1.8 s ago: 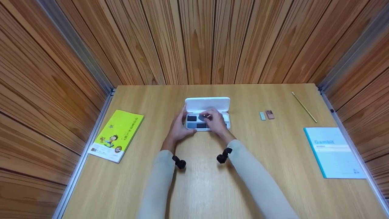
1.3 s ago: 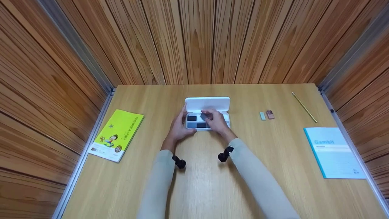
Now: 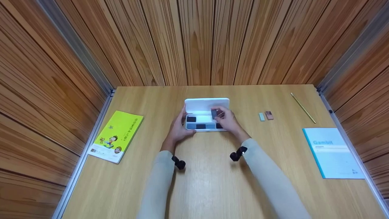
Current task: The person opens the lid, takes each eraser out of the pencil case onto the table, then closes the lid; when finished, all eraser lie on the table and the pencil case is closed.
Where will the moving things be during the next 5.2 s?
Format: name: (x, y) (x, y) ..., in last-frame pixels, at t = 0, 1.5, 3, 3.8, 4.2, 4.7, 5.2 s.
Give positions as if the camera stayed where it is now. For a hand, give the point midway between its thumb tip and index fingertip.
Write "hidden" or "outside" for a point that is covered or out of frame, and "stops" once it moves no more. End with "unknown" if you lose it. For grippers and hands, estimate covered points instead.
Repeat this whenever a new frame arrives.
gray eraser: (215, 114) (249, 111) (248, 117) stops
right hand: (216, 114) (252, 111) (253, 116) (250, 115) (240, 117) (225, 118) (212, 118)

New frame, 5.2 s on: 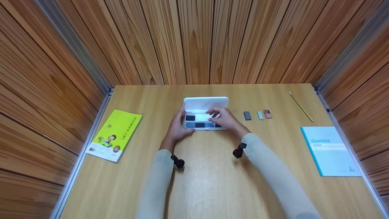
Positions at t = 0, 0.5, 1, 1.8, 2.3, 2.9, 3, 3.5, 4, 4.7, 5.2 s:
black eraser: (190, 118) (190, 118) (190, 118) (190, 118) (190, 118) (190, 118) (190, 118) (192, 116) (193, 115) (200, 115) (213, 114)
right hand: (211, 117) (202, 115) (196, 116) (194, 117) (194, 118) (193, 120) (193, 120) (195, 119) (197, 115) (203, 115) (215, 114)

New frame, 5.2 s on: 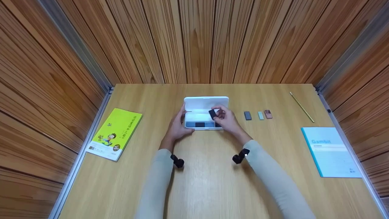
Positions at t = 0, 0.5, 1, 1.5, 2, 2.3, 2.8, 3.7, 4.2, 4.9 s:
black eraser: (213, 114) (227, 111) (235, 113) stops
right hand: (216, 114) (231, 112) (239, 114) (240, 116) (240, 116) (239, 117) (231, 120) (224, 125) (223, 126) (221, 124)

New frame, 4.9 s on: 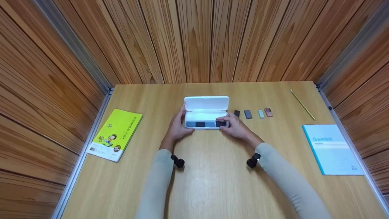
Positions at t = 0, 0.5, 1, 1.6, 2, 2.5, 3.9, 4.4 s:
black eraser: (221, 123) (220, 123) (220, 124) (221, 123) (222, 123) (226, 120) (270, 118) (271, 123)
right hand: (221, 124) (222, 125) (222, 125) (223, 123) (224, 122) (228, 119) (273, 118) (275, 122)

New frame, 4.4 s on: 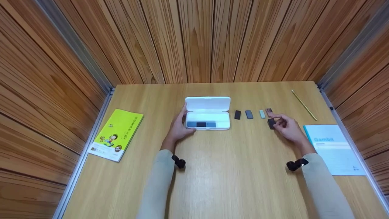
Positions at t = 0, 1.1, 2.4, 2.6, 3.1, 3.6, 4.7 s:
right hand: (276, 122) (269, 121) (227, 124) (223, 124) (216, 124) (213, 126) (210, 125)

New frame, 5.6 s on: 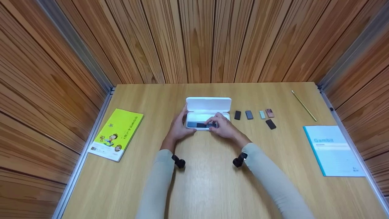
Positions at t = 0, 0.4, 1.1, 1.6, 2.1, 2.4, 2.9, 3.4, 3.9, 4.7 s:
blue eraser: (211, 125) (212, 124) (217, 121) (230, 121) (245, 123) (254, 124) (257, 128) (256, 127) (255, 126) hidden
right hand: (210, 127) (212, 125) (219, 120) (233, 120) (249, 121) (258, 122) (261, 126) (260, 126) (260, 125) (247, 125)

